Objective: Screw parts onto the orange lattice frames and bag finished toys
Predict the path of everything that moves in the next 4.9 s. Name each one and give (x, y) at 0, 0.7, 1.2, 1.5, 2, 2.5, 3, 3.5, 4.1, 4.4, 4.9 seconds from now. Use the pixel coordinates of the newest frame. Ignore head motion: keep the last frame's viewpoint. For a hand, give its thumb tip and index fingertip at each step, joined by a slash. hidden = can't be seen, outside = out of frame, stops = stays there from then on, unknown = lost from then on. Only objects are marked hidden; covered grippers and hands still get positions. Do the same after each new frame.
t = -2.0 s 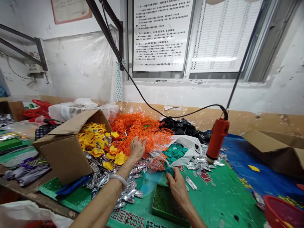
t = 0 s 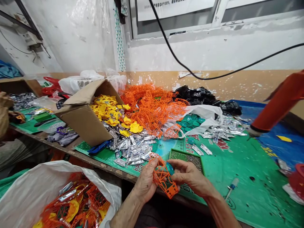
orange lattice frame: (164, 178) (159, 170) (161, 171) (161, 170) (166, 173) (163, 171) (160, 170) (168, 179) stops
teal plastic part: (170, 168) (165, 168) (166, 171) (166, 171) (174, 168) (167, 172) (165, 171) (169, 175) stops
orange electric screwdriver: (278, 105) (278, 105) (278, 105) (278, 105) (278, 105) (278, 105) (278, 105) (270, 105) (221, 109) (202, 122) (194, 124)
left hand: (158, 158)/(162, 162) (154, 159)/(161, 161) (156, 162)/(163, 163) (157, 163)/(161, 160) (158, 161)/(164, 161) (161, 164)/(165, 164) (171, 173)/(170, 166) (172, 174)/(170, 169) (174, 175)/(171, 170) (172, 174)/(170, 170) (172, 172)/(170, 170)
right hand: (170, 177)/(165, 164) (164, 173)/(165, 161) (166, 176)/(166, 164) (165, 175)/(165, 163) (171, 172)/(172, 162) (166, 175)/(166, 165) (166, 179)/(165, 167) (248, 119)/(274, 105) (201, 120)/(207, 107) (189, 128)/(196, 120) (185, 131)/(190, 130)

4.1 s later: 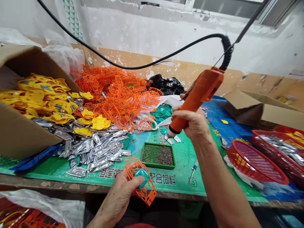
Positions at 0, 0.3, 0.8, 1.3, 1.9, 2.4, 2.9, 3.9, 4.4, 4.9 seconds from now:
orange electric screwdriver: (196, 100) (178, 116) (172, 120) (170, 120) (169, 120) (182, 122) (165, 142) (169, 144) (185, 117) (171, 121)
right hand: (174, 113)/(179, 98) (161, 121)/(169, 112) (158, 125)/(163, 123) (157, 125)/(162, 125) (155, 126)/(160, 124) (168, 131)/(175, 117) (161, 151)/(169, 133) (149, 157)/(159, 134) (166, 126)/(175, 116) (157, 127)/(159, 128)

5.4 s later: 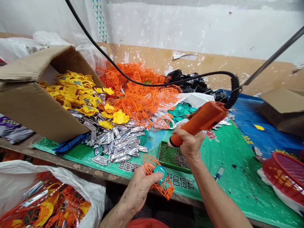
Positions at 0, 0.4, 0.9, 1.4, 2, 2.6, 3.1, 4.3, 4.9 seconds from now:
orange lattice frame: (158, 177) (156, 175) (155, 173) (154, 174) (154, 174) (154, 173) (156, 172) (156, 172) (156, 174)
teal plastic part: (160, 173) (157, 172) (155, 169) (154, 169) (155, 170) stops
orange electric screwdriver: (199, 123) (198, 123) (236, 127) (231, 140) (228, 144) (243, 129) (215, 129) (222, 131) (234, 153)
left hand: (165, 174)/(162, 171) (163, 172)/(161, 169) (159, 168)/(157, 160) (158, 168)/(157, 161) (161, 170)/(158, 165) (160, 169)/(157, 163) stops
right hand: (177, 129)/(179, 129) (175, 128)/(180, 126) (197, 137)/(207, 119) (192, 150)/(203, 131) (188, 155)/(199, 132) (199, 137)/(207, 129) (186, 135)/(189, 136) (188, 139)/(193, 139) (194, 162)/(207, 138)

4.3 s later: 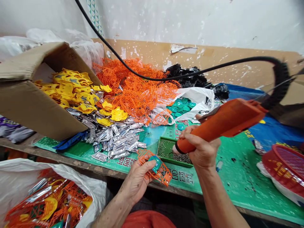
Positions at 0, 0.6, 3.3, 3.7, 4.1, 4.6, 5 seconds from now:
orange lattice frame: (154, 167) (154, 169) (148, 163) (143, 165) (142, 165) (143, 167) (147, 169)
teal plastic part: (155, 163) (155, 165) (152, 161) (150, 162) (148, 163) hidden hidden
orange electric screwdriver: (219, 125) (230, 145) (290, 75) stops
silver plastic part: hidden hidden hidden hidden (173, 146) (151, 169) (156, 165)
left hand: (157, 161)/(155, 156) (158, 162)/(157, 157) (154, 161)/(150, 150) (150, 162)/(149, 154) (148, 164)/(148, 156) (150, 163)/(153, 157) (154, 166)/(157, 156)
right hand: (186, 133)/(190, 133) (189, 156)/(202, 131) (198, 131)/(201, 127) (182, 133)/(183, 129) (171, 141)/(166, 140) (158, 160)/(153, 168) (152, 166)/(154, 158)

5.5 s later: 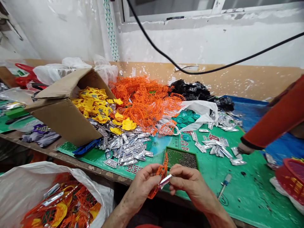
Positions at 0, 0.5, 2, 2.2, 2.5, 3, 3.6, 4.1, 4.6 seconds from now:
orange lattice frame: (160, 177) (170, 178) (177, 169) (176, 169) (175, 168) (173, 168) (173, 172) (172, 179) (171, 180)
silver plastic part: (165, 181) (171, 189) (180, 188) (179, 188) (179, 186) (176, 187) (178, 191) (178, 196) (178, 200)
left hand: (164, 179)/(167, 170) (170, 205)/(177, 179) (172, 184)/(185, 184) (173, 185)/(182, 183) (176, 187)/(180, 183) (174, 188)/(181, 182) (172, 189)/(182, 190) (178, 204)/(182, 201) (174, 202)/(182, 202)
right hand: (169, 179)/(167, 181) (176, 187)/(175, 190) (187, 192)/(182, 190) (185, 190)/(181, 189) (185, 188)/(181, 187) (184, 191)/(178, 190) (184, 194)/(180, 195) (182, 199)/(179, 199) (182, 201)/(179, 202)

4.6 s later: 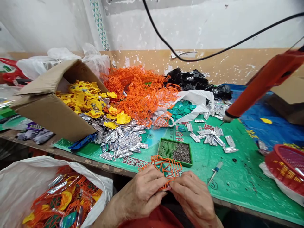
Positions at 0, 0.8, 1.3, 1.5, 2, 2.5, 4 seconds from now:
orange lattice frame: (162, 170) (163, 167) (168, 162) (168, 162) (169, 162) (169, 166) (151, 175)
silver plastic part: (168, 187) (162, 178) (158, 173) (157, 170) (162, 173) (165, 178) (154, 167)
left hand: (164, 189)/(171, 189) (162, 184)/(169, 187) (155, 172)/(161, 171) (154, 170)/(160, 173) (159, 173)/(165, 177) (160, 179)/(170, 170) (158, 172)/(153, 178)
right hand: (172, 187)/(169, 189) (173, 183)/(168, 181) (174, 177)/(169, 172) (175, 177)/(170, 172) (177, 178)/(171, 172) (173, 177)/(172, 176) unknown

